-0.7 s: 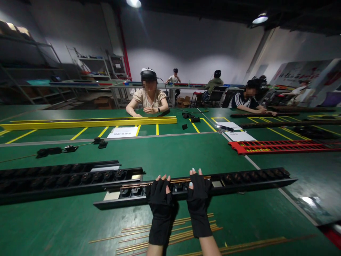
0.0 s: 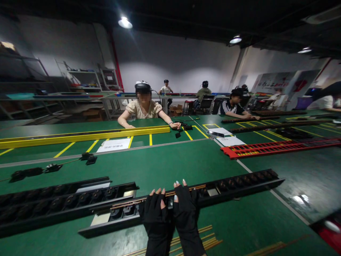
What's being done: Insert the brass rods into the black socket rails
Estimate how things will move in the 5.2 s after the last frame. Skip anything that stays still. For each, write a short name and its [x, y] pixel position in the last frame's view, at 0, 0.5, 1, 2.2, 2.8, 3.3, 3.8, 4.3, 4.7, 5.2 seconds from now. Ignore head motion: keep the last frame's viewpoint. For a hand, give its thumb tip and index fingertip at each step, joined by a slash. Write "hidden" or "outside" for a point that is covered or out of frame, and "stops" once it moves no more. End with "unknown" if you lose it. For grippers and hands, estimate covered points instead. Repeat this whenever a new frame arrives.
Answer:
left hand: [159, 201]/[163, 190] [159, 202]/[162, 191] [149, 204]/[149, 190] unknown

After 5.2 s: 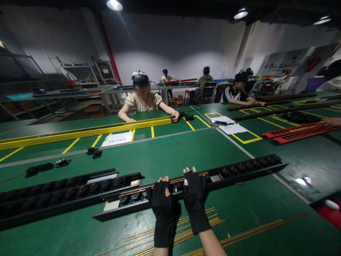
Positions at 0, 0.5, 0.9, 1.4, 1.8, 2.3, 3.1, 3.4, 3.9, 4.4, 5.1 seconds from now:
left hand: [164, 190]/[168, 178] [165, 190]/[169, 178] [165, 190]/[169, 178] [165, 190]/[169, 178] [165, 190]/[169, 178] [164, 190]/[169, 178] [165, 189]/[168, 178] [167, 188]/[169, 179] [162, 189]/[163, 177] [147, 193]/[148, 180] [126, 201]/[124, 187]
right hand: [188, 180]/[185, 171] [192, 179]/[190, 169] [195, 178]/[194, 168] [198, 178]/[199, 168] [196, 178]/[197, 168] [189, 181]/[187, 170] [180, 184]/[176, 174] [169, 187]/[168, 178] [174, 188]/[169, 177] stops

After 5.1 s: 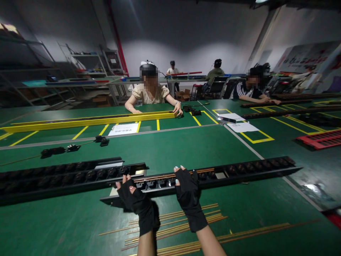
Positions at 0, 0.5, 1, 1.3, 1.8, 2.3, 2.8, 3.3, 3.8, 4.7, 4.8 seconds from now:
left hand: [131, 188]/[129, 176] [137, 184]/[137, 172] [147, 183]/[148, 170] [153, 182]/[154, 170] [165, 181]/[167, 169] [174, 180]/[174, 169] [171, 181]/[174, 170] stops
right hand: [178, 180]/[174, 170] [178, 180]/[174, 169] [178, 181]/[174, 169] [178, 180]/[174, 170] [179, 181]/[174, 170] [179, 180]/[174, 171] [187, 177]/[184, 167] [195, 175]/[195, 165] [201, 174]/[203, 163] [196, 174]/[197, 164] [195, 175]/[194, 164]

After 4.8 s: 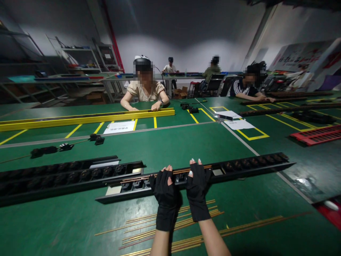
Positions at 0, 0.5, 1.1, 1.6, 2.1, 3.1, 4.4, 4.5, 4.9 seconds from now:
left hand: [168, 179]/[172, 168] [168, 179]/[172, 168] [172, 177]/[172, 168] [167, 179]/[169, 169] [154, 180]/[156, 168] [126, 185]/[124, 174] [151, 180]/[152, 169] [153, 179]/[156, 169] [159, 179]/[161, 168]
right hand: [192, 173]/[192, 162] [188, 174]/[185, 163] [178, 177]/[174, 167] stops

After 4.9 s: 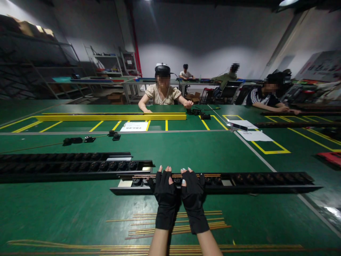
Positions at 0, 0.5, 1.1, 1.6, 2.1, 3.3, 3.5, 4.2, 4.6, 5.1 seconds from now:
left hand: [167, 179]/[169, 169] [178, 180]/[179, 171] [179, 179]/[180, 171] [176, 180]/[180, 170] [177, 177]/[178, 170] [171, 181]/[174, 170] [170, 181]/[172, 169] [171, 181]/[175, 170] [173, 180]/[176, 171] [175, 180]/[177, 171]
right hand: [186, 180]/[181, 171] [185, 180]/[181, 172] [186, 180]/[183, 171] [192, 179]/[189, 170] [196, 177]/[194, 170] [205, 178]/[205, 168] [205, 178]/[205, 168] [203, 178]/[204, 168] [200, 179]/[199, 168] [191, 178]/[190, 168]

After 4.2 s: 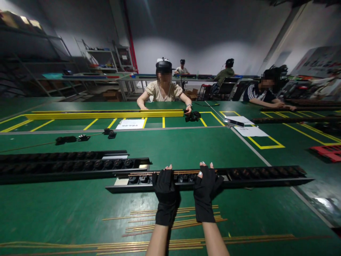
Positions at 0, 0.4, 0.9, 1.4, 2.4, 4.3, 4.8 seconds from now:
short thin brass rod: hidden hidden hidden hidden [177, 226] [177, 226] [176, 219]
left hand: [168, 178]/[172, 167] [169, 177]/[173, 168] [172, 177]/[173, 168] [175, 177]/[173, 167] [173, 178]/[173, 167] [125, 246]/[116, 228] unknown
right hand: [200, 174]/[200, 165] [196, 175]/[196, 164] [188, 175]/[187, 165] [181, 177]/[177, 166] [177, 178]/[173, 167] unknown

